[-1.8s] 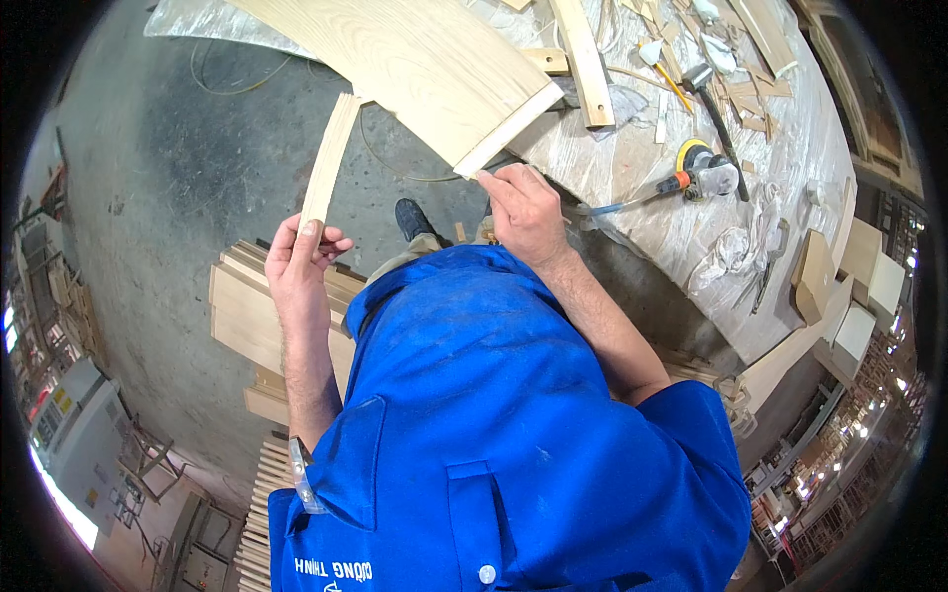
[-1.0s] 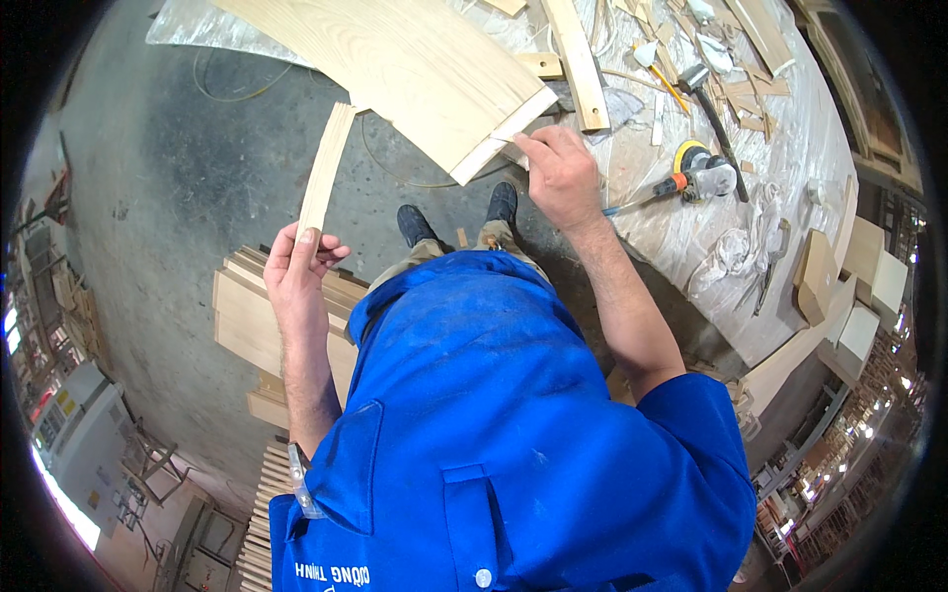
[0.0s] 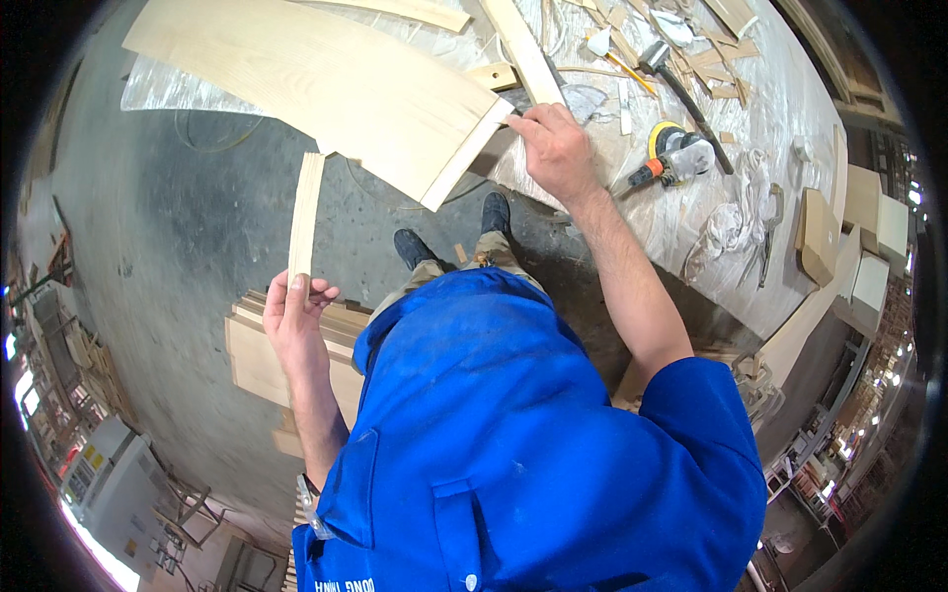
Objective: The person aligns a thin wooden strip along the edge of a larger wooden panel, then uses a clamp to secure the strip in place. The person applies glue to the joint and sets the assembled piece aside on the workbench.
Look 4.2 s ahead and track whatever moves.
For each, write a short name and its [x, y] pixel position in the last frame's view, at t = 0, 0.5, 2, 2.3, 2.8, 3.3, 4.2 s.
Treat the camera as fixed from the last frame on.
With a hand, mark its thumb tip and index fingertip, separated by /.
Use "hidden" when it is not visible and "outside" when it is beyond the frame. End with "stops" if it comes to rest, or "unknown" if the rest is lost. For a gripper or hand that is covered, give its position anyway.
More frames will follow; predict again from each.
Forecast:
small wooden glue spreader stick: [505, 120] [516, 116] [504, 134] [507, 137] [500, 147] [492, 153] [487, 159]
right hand: [531, 134]/[515, 122] [542, 132]/[530, 120] [523, 153]/[512, 140] [523, 158]/[514, 142] [523, 168]/[512, 154] [520, 170]/[506, 158] [517, 176]/[501, 163]

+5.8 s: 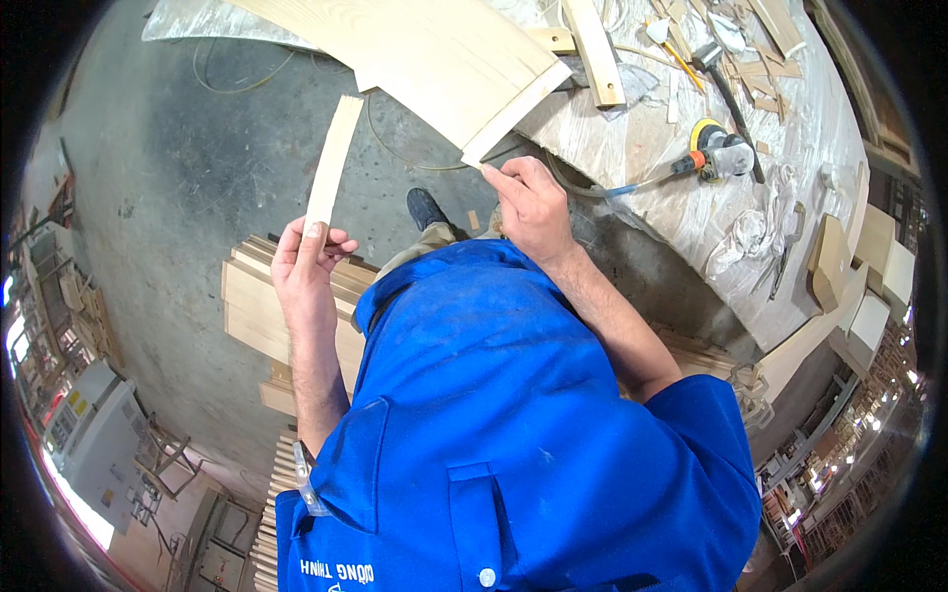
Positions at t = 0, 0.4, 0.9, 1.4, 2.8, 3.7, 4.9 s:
small wooden glue spreader stick: [477, 164] [481, 165] [482, 168] [487, 167] [488, 157] [534, 110] [523, 119]
right hand: [506, 185]/[492, 169] [510, 187]/[496, 169] [511, 191]/[496, 173] [517, 191]/[501, 173] [521, 172]/[501, 157] [559, 135]/[544, 117] [538, 142]/[528, 122]

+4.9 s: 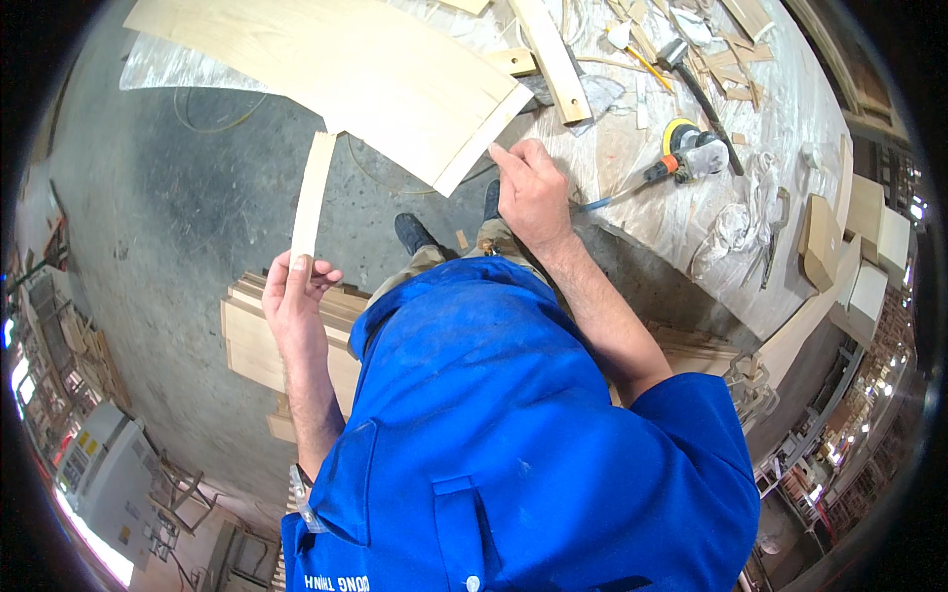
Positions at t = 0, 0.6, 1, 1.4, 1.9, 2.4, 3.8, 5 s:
small wooden glue spreader stick: [490, 147] [486, 154] [498, 163] [502, 150] [492, 158] [497, 157] [532, 91] [535, 97]
right hand: [507, 168]/[496, 150] [507, 177]/[492, 159] [516, 178]/[490, 163] [523, 164]/[498, 151] [513, 171]/[484, 161] [522, 171]/[491, 157] [558, 115]/[544, 95] [559, 123]/[546, 104]

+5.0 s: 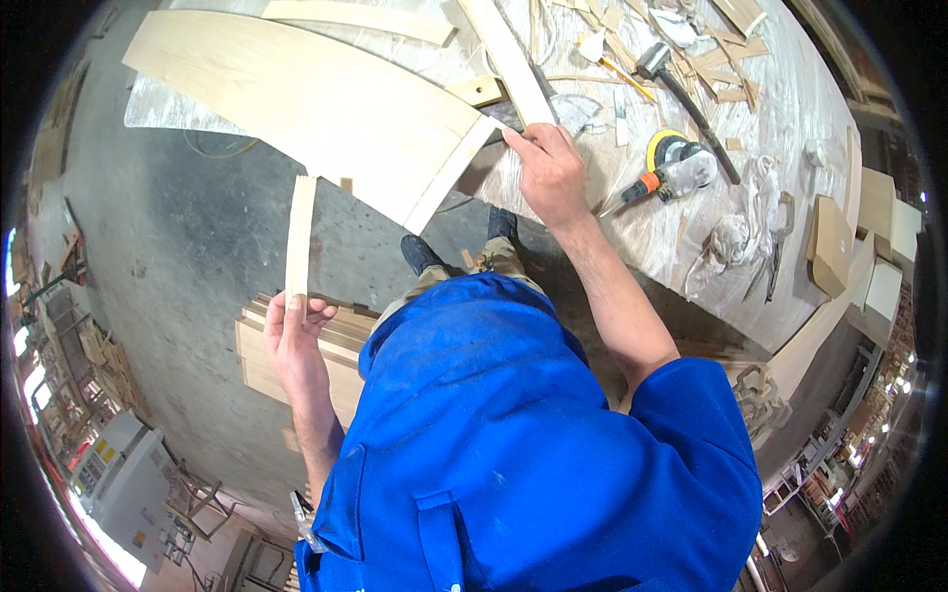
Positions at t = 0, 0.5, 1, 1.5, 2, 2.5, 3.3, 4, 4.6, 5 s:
small wooden glue spreader stick: [501, 126] [508, 124] [508, 125] [507, 130] [503, 144] [502, 132] [476, 167] [452, 199] [447, 204] [463, 186]
right hand: [528, 150]/[512, 132] [532, 152]/[519, 132] [532, 154]/[519, 135] [529, 154]/[520, 139] [519, 167]/[513, 153] [517, 152]/[511, 138] [498, 188]/[487, 173] [475, 216]/[465, 205] [470, 221]/[460, 208] [484, 211]/[476, 196]

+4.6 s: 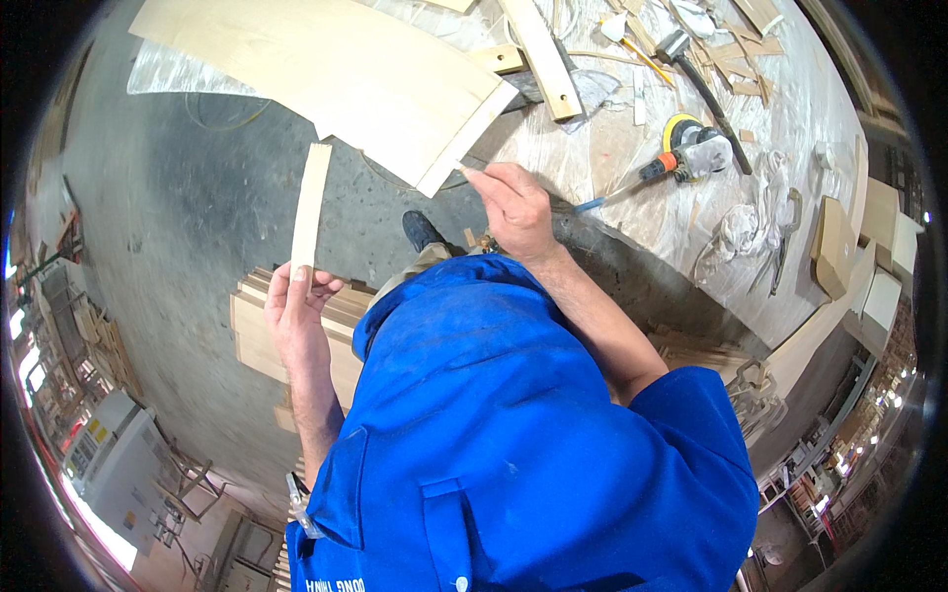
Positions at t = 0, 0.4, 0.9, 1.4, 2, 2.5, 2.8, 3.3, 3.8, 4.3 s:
thin wooden strip: [307, 210] [306, 211] [308, 205] [311, 187] [410, 162] [461, 173] [469, 185] [463, 202] [481, 172] [479, 159]
small wooden glue spreader stick: [462, 169] [480, 152] [482, 139] [596, 87] hidden hidden hidden hidden hidden hidden
left hand: [298, 268]/[308, 263] [296, 270]/[305, 265] [295, 263]/[306, 259] [291, 248]/[305, 247] [366, 223]/[389, 209] [422, 210]/[412, 195] [420, 220]/[414, 209] [416, 239]/[409, 227] [421, 211]/[424, 201] [424, 201]/[423, 199]
right hand: [484, 188]/[475, 173] [500, 178]/[493, 162] [496, 163]/[494, 147] [599, 101]/[601, 88] outside [509, 117]/[501, 114] [534, 140]/[540, 137] [524, 162]/[528, 165] [541, 121]/[541, 127] [536, 111]/[531, 109]

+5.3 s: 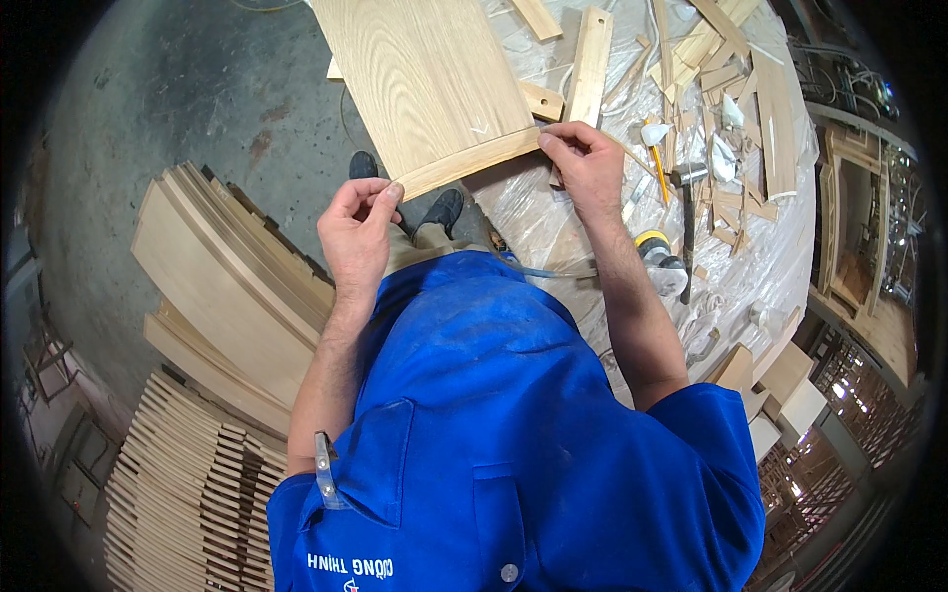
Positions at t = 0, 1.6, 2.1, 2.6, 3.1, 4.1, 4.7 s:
left hand: [395, 187]/[392, 187] [427, 167]/[414, 170] [428, 169]/[415, 167] [426, 168]/[416, 164] [426, 169]/[414, 166] [427, 164]/[416, 165] [421, 163]/[415, 160]
right hand: [545, 141]/[543, 136] [526, 132]/[535, 135] [525, 133]/[532, 136] [525, 133]/[530, 136] [527, 130]/[532, 135] [469, 210]/[481, 149] [510, 171]/[543, 121]

